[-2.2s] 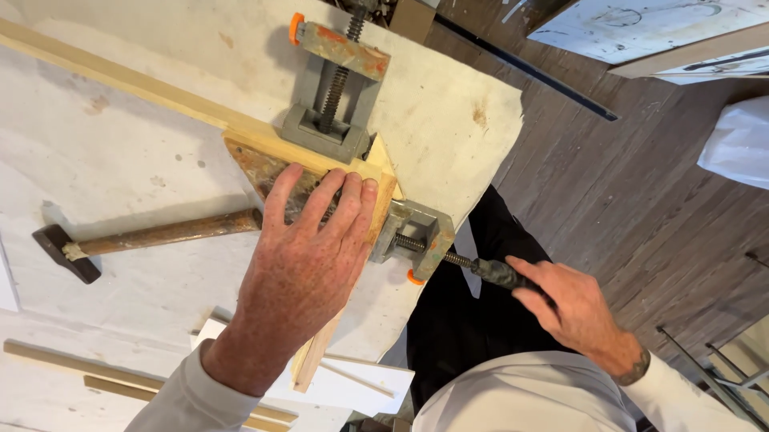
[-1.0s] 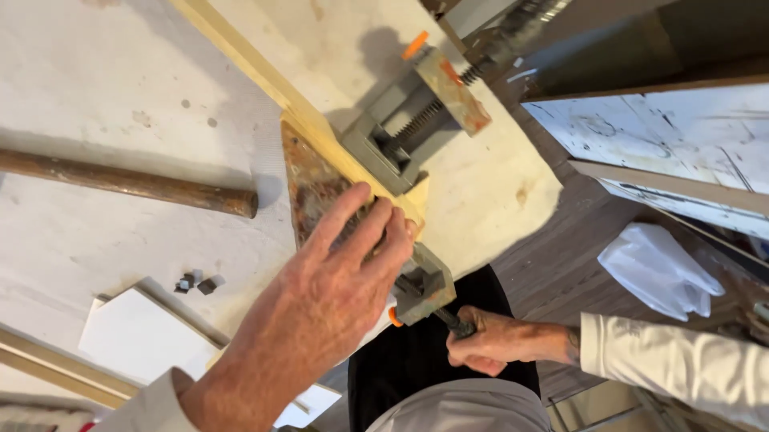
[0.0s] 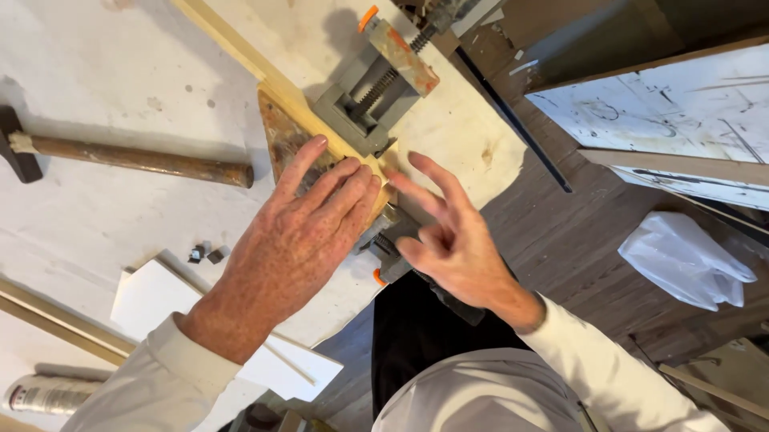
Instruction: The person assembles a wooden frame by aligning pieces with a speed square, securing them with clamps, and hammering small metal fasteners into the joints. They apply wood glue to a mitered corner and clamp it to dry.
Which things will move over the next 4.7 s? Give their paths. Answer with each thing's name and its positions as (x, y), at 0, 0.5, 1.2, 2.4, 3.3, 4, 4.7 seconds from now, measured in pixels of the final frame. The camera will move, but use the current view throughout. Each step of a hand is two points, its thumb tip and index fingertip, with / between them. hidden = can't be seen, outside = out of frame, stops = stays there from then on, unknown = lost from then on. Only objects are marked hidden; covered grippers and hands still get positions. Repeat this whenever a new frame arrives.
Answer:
small stack of metal V-nails: (195, 257) (195, 257) (195, 257) (195, 257) (195, 257) (212, 360) outside
black clamp screw handle: (463, 307) (463, 307) (463, 307) (473, 293) (465, 303) (426, 353) (426, 353)
black clamp screw handle: (451, 12) (451, 12) (451, 12) outside (454, 22) stops
left hand: (348, 211)/(375, 178) (370, 231)/(356, 228) (448, 328)/(455, 297) (489, 268)/(490, 305) (483, 275)/(486, 296) (194, 275)/(204, 270) outside
right hand: (403, 245)/(414, 163) (538, 199)/(492, 189) (569, 278)/(577, 255) (518, 16)/outside (488, 221)/(447, 203) (538, 292)/(549, 299) outside

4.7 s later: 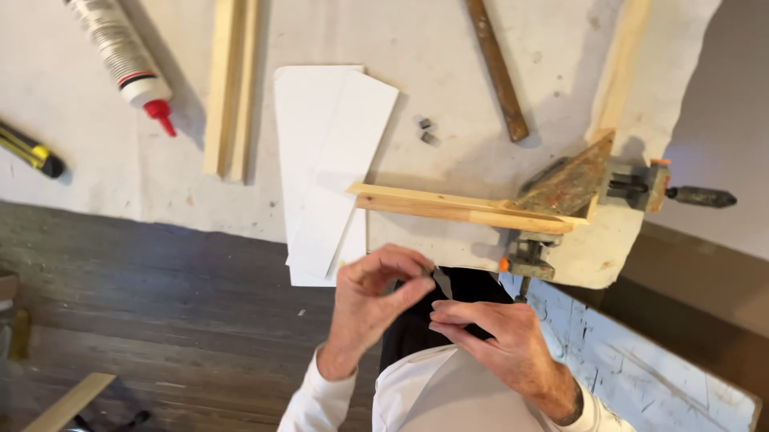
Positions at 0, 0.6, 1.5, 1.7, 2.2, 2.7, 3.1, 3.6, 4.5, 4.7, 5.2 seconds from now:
wooden-handled hammer: (494, 60) (494, 60) (494, 60) (494, 60) (494, 60) (494, 60) (494, 60) (494, 60) (494, 60) (494, 60) (518, 41)
small stack of metal V-nails: (430, 274) (422, 346) (453, 312) (467, 326) (483, 338) (484, 339) (496, 341) (479, 256) (462, 165) stops
single metal V-nail: hidden hidden hidden hidden hidden hidden hidden (579, 271) (514, 247) (484, 248) (530, 280)
left hand: (430, 283)/(421, 272) (423, 363)/(401, 332) (453, 327)/(448, 315) (459, 335)/(463, 322) (474, 352)/(478, 321) (483, 359)/(480, 331) (493, 357)/(497, 332) (465, 171)/(466, 174) (514, 251)/(517, 237) (482, 253)/(481, 240) (522, 281)/(529, 285)
right hand: (437, 332)/(434, 315) (425, 359)/(422, 343) (465, 327)/(458, 311) (470, 337)/(471, 322) (483, 353)/(488, 337) (491, 358)/(487, 341) (502, 365)/(511, 344) (585, 277)/(578, 275) (522, 252)/(528, 239) (488, 255)/(491, 231) (502, 55)/(512, 41)

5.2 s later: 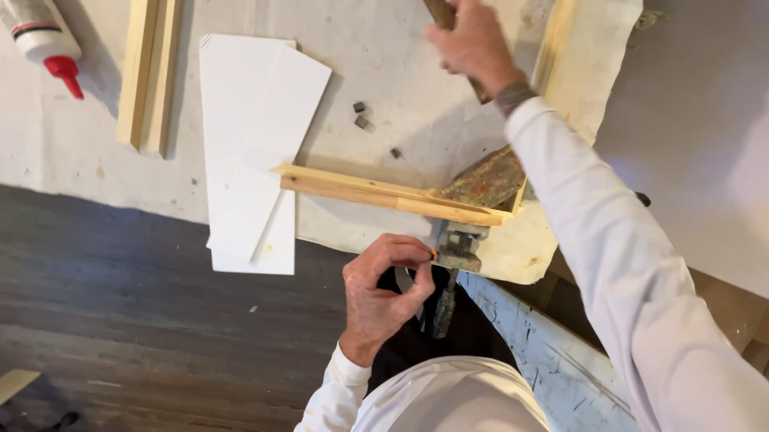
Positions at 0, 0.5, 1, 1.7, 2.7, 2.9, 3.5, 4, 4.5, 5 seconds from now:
wooden-handled hammer: (447, 22) (596, 203) (608, 216) (601, 255) (594, 264) (595, 267) (587, 274) (585, 281) (580, 273) (598, 269)
single metal V-nail: (430, 256) (540, 280) (555, 281) (519, 210) (514, 209) (515, 210) stops
left hand: (425, 258)/(427, 260) (541, 277)/(544, 282) (559, 283)/(562, 287) (520, 211)/(519, 212) (514, 212)/(513, 213) (513, 210)/(513, 212) (510, 209)/(512, 215) (512, 209)/(513, 215) stops
right hand: (431, 35)/(444, 23) (554, 289)/(589, 263) (560, 286)/(590, 266) (584, 295)/(580, 282) (584, 306)/(578, 306) (587, 308)/(577, 308) (593, 322)/(581, 297) (592, 327)/(580, 301) (591, 327)/(586, 307) (597, 322)/(594, 301)

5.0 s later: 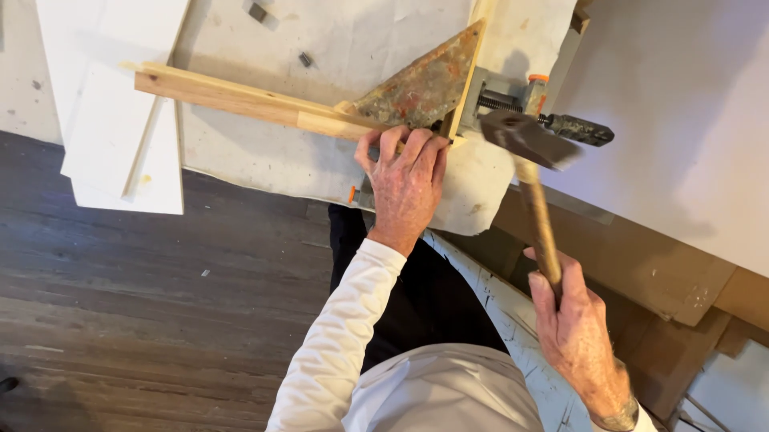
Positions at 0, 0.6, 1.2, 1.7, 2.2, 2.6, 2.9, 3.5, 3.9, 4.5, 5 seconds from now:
wooden-handled hammer: (537, 214) (541, 227) (556, 261) (553, 220) (487, 208) (505, 191) (514, 198) (485, 211) (525, 193) (585, 228) outside
left hand: (440, 141)/(441, 146) (446, 171)/(433, 96) (429, 161)/(445, 71) (426, 155)/(446, 65) (425, 157)/(446, 69) (427, 153)/(450, 69) (422, 147)/(449, 67) (421, 143)/(449, 67) (427, 153)/(450, 63) (434, 162)/(443, 64) (389, 265)/(339, 231)
right hand: (530, 278)/(531, 253) (547, 300)/(540, 296) (544, 352)/(526, 334) (530, 303)/(524, 289) (509, 285)/(509, 271) (517, 280)/(517, 265) (520, 274)/(520, 253) (513, 281)/(515, 269) (530, 280)/(530, 268) (591, 310)/(564, 294) outside

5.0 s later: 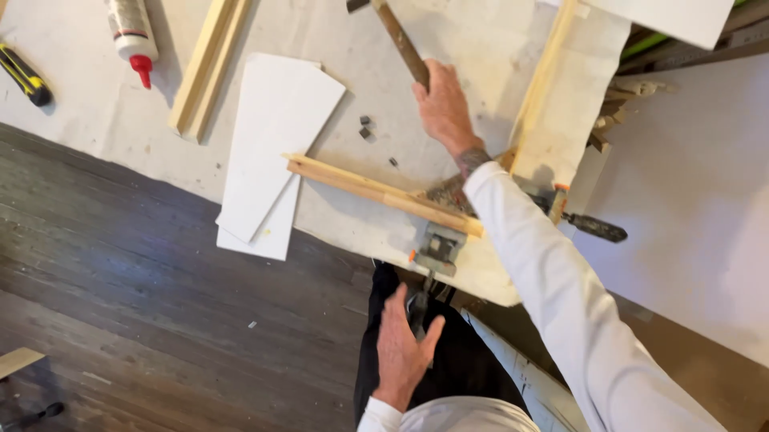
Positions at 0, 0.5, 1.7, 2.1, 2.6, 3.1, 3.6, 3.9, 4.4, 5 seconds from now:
wooden-handled hammer: (400, 42) (414, 90) stops
paint-stained triangular plate: (447, 196) (447, 196) (447, 196) (447, 196) (447, 196) (447, 196) (447, 196) (447, 196) (490, 170) (461, 163)
L-shaped pale wooden frame section: (529, 114) (529, 114) (529, 114) (529, 114) (529, 114) (529, 114) (529, 114) (529, 114) (529, 114) (523, 158)
darker wooden spacer strip: (384, 198) (384, 198) (384, 198) (384, 198) (384, 198) (384, 198) (365, 197) (380, 210) stops
black clamp screw handle: (417, 312) (418, 300) (419, 320) (417, 330) (420, 325) (416, 334) (419, 328) stops
left hand: (441, 320)/(404, 287) (439, 301)/(423, 316) (429, 332)/(414, 323) (405, 323)/(432, 334) (431, 340)/(412, 330) (407, 324)/(428, 334) (452, 218)/(420, 186) (478, 212)/(448, 163) (498, 196)/(485, 143) (465, 221)/(449, 194)
right hand: (416, 88)/(422, 68) (612, 207)/(603, 193) (611, 229)/(606, 267) (614, 246)/(605, 236) (624, 222)/(602, 252) (599, 248)/(613, 224) (611, 249)/(628, 225) (620, 247)/(634, 227) (617, 233)/(630, 215) (524, 121)/(540, 117)

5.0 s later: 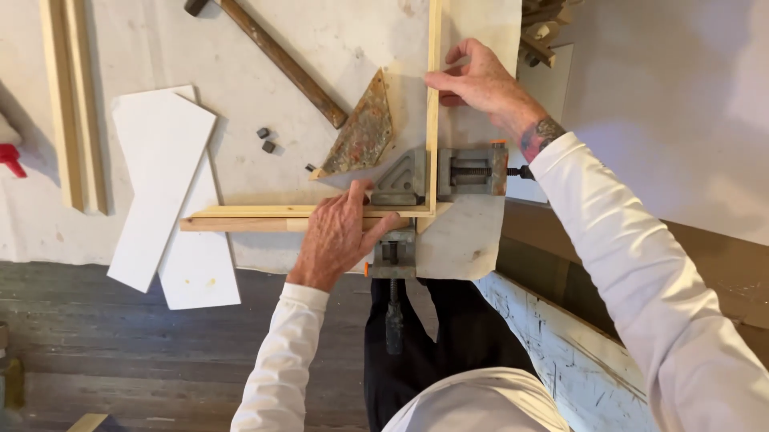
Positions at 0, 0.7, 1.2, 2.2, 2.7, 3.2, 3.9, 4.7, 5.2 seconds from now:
L-shaped pale wooden frame section: (433, 126) outside outside outside outside outside outside outside outside

